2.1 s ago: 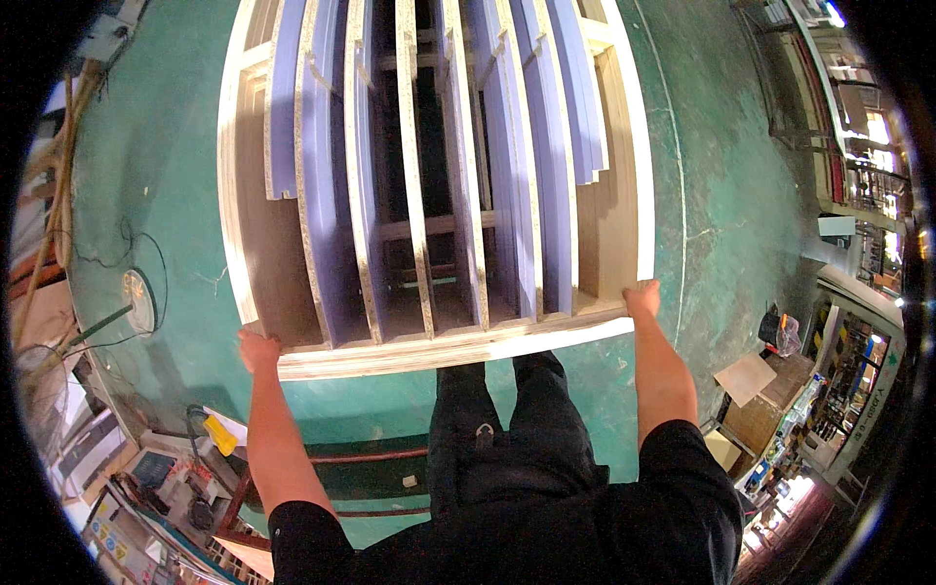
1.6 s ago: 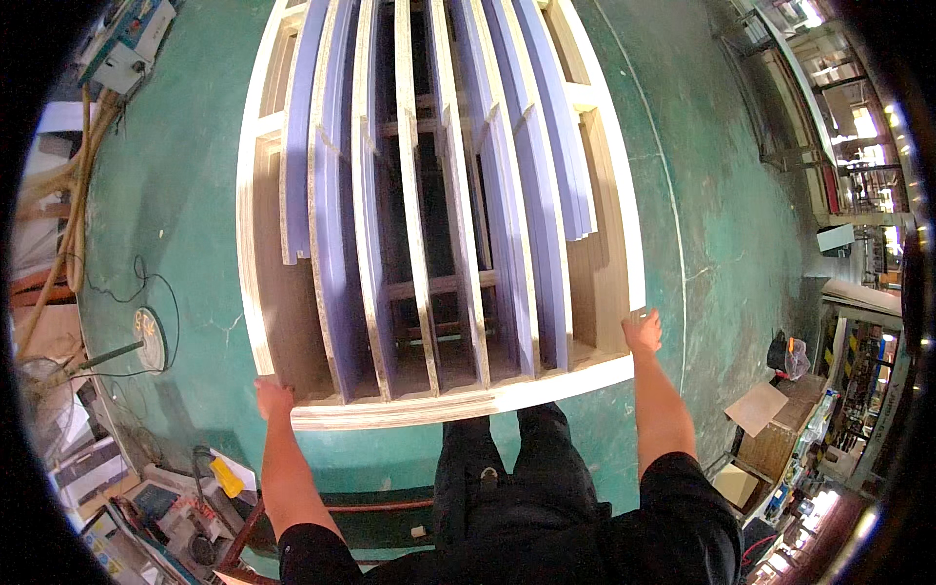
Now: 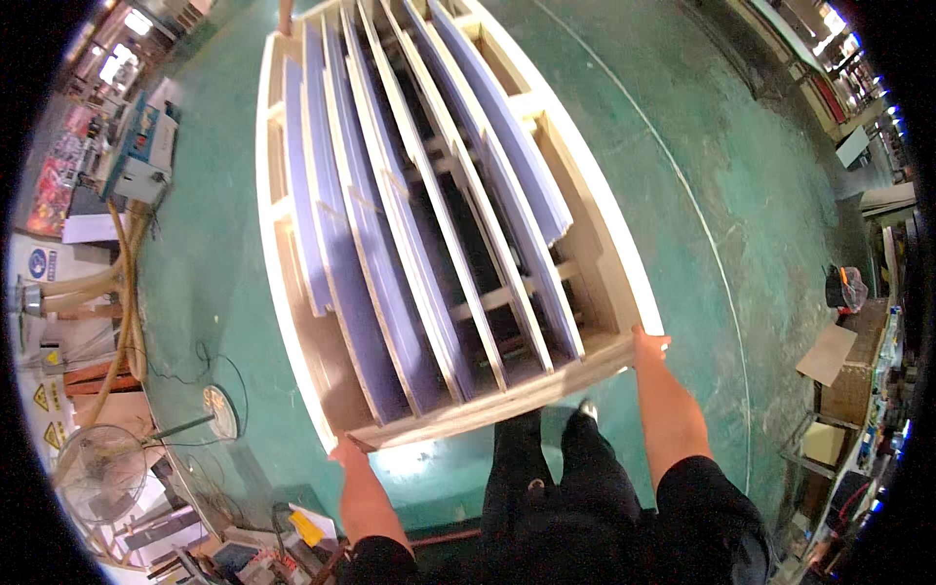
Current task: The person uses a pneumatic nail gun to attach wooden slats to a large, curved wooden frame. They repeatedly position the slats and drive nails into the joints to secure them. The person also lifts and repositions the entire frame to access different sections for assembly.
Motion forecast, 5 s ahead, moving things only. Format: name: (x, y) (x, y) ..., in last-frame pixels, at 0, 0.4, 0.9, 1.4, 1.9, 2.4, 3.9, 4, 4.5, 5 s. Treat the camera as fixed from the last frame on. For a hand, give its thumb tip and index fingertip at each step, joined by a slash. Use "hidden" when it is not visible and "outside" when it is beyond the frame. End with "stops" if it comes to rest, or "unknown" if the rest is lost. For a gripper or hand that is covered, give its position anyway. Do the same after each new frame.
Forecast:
left hand: (354, 436)/(346, 438) (432, 408)/(407, 407) (590, 446)/(579, 434) (522, 465)/(512, 463) (526, 428)/(516, 422) (539, 378)/(545, 382) (785, 487)/(784, 491) (792, 498)/(791, 501) (780, 505)/(778, 505) unknown
right hand: (636, 326)/(668, 339) (633, 336)/(655, 325) (634, 440)/(633, 439) (647, 441)/(647, 441) (658, 449)/(656, 447) (628, 493)/(629, 486) (697, 538)/(695, 537) (709, 536)/(705, 534) (733, 571)/(732, 570) outside

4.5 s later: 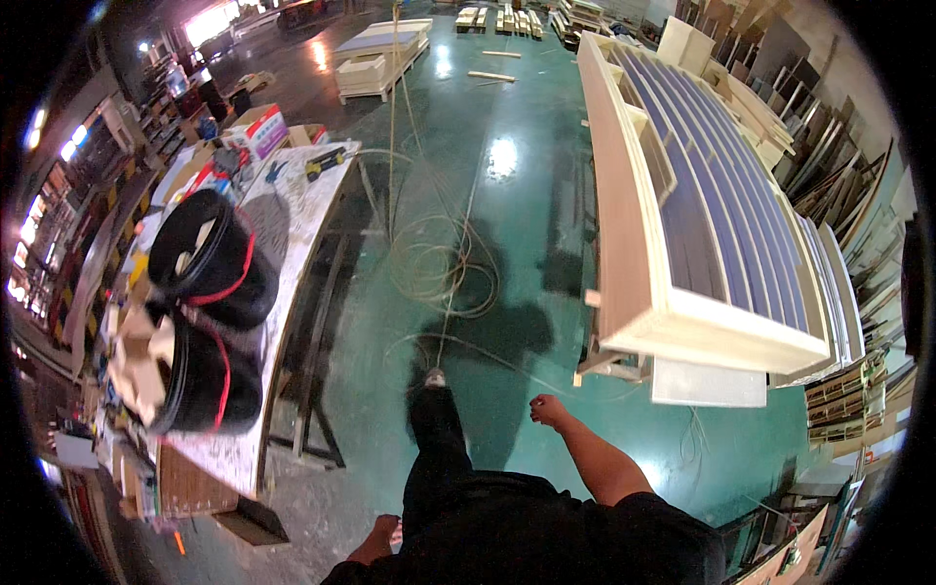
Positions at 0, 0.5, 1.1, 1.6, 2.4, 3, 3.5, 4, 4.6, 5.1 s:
wooden frame with purple slats: (705, 154) (705, 154) (705, 154) (705, 154) (705, 154) (705, 154) (663, 33) (674, 41) (672, 31) (642, 16)
left hand: (402, 510)/(407, 515) (428, 96)/(430, 100) outside outside (509, 69)/(506, 70) (641, 66)/(646, 69) (691, 70)/(700, 71) (691, 74)/(695, 76) (690, 68)/(694, 70) (671, 54)/(674, 56)
right hand: (530, 410)/(529, 409) (532, 300)/(533, 305) (516, 166)/(516, 170) (555, 153)/(557, 152) (542, 102)/(541, 107) (545, 82)/(546, 84) (600, 29)/(605, 26) (598, 36)/(599, 35) (597, 30)/(599, 28) (570, 22)/(571, 20)

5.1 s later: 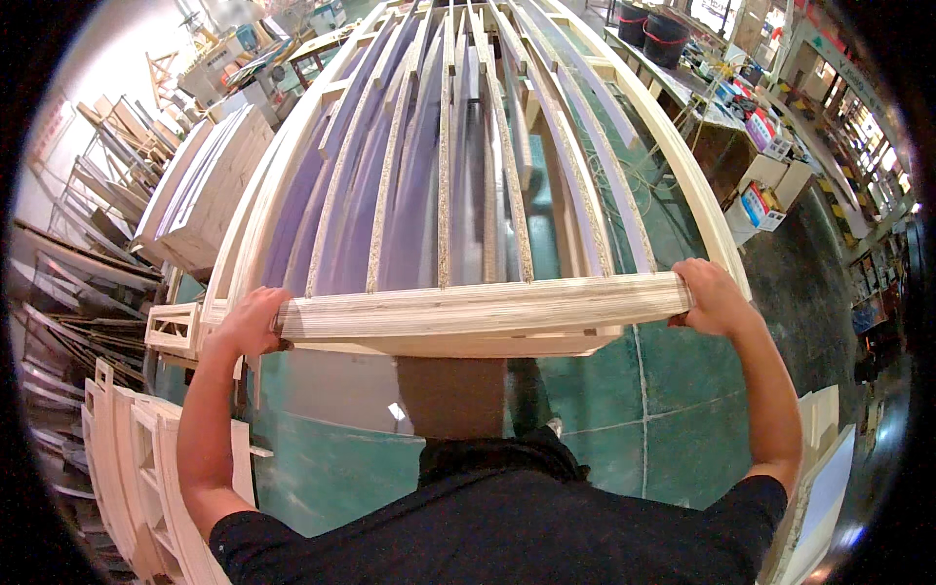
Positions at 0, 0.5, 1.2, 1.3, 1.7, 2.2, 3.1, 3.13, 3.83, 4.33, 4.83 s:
wooden frame with purple slats: (471, 85) (539, 76) (565, 56) (561, 48) (560, 35) (546, 15) outside outside outside outside outside
left hand: (283, 344)/(287, 305) (406, 322)/(407, 276) (503, 219)/(503, 191) (505, 199)/(508, 174) (509, 131)/(508, 113) (499, 66)/(499, 57) (490, 19)/(487, 13) (489, 17)/(487, 12) (483, 6)/(482, 2) (469, 6)/(468, 3) (451, 4)/(452, 2)
right hand: (676, 326)/(677, 278) (741, 298)/(740, 258) (744, 223)/(741, 194) (739, 208)/(735, 180) (713, 158)/(709, 136) (672, 96)/(665, 81) (611, 35)/(608, 28) (608, 33)/(605, 26) (579, 17)/(577, 11) (553, 10)/(551, 5) (530, 7)/(527, 2)

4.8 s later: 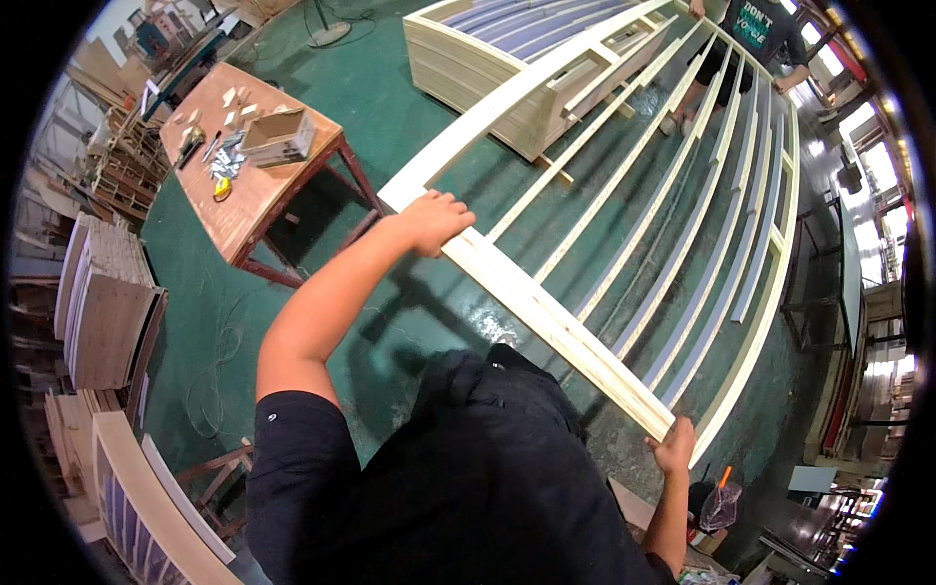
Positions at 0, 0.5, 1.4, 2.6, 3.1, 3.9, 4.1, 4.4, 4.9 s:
wooden frame with purple slats: (702, 129) (698, 66) outside outside outside outside (569, 0) stops
left hand: (437, 249)/(457, 229) (474, 135)/(495, 116) (441, 43)/(457, 34) (408, 34)/(420, 28) (405, 47)/(416, 41) (402, 61)/(411, 55) stops
right hand: (650, 445)/(676, 423) (677, 346)/(702, 327) (617, 169)/(633, 157) (542, 117)/(563, 106) (534, 126)/(556, 113) (524, 138)/(544, 124) (528, 141)/(544, 129) stops

